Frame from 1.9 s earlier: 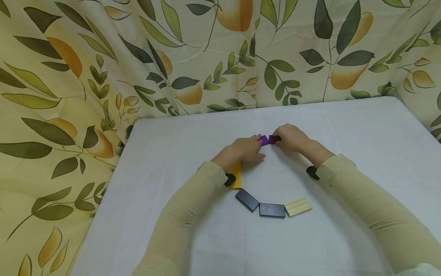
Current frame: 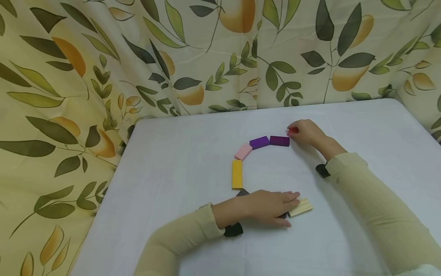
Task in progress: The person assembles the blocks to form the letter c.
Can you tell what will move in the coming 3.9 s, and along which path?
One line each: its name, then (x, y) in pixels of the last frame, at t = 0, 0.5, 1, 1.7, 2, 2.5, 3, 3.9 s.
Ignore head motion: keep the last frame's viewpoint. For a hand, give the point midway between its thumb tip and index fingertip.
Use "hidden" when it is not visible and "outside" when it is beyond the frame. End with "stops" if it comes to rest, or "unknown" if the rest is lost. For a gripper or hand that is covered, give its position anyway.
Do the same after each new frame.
red block: (293, 131) (297, 135) (307, 146) (311, 161) (313, 167) (314, 176) (314, 186) (314, 194)
right hand: (296, 132) (302, 137) (310, 147) (315, 162) (317, 168) (317, 178) (317, 188) (318, 196)

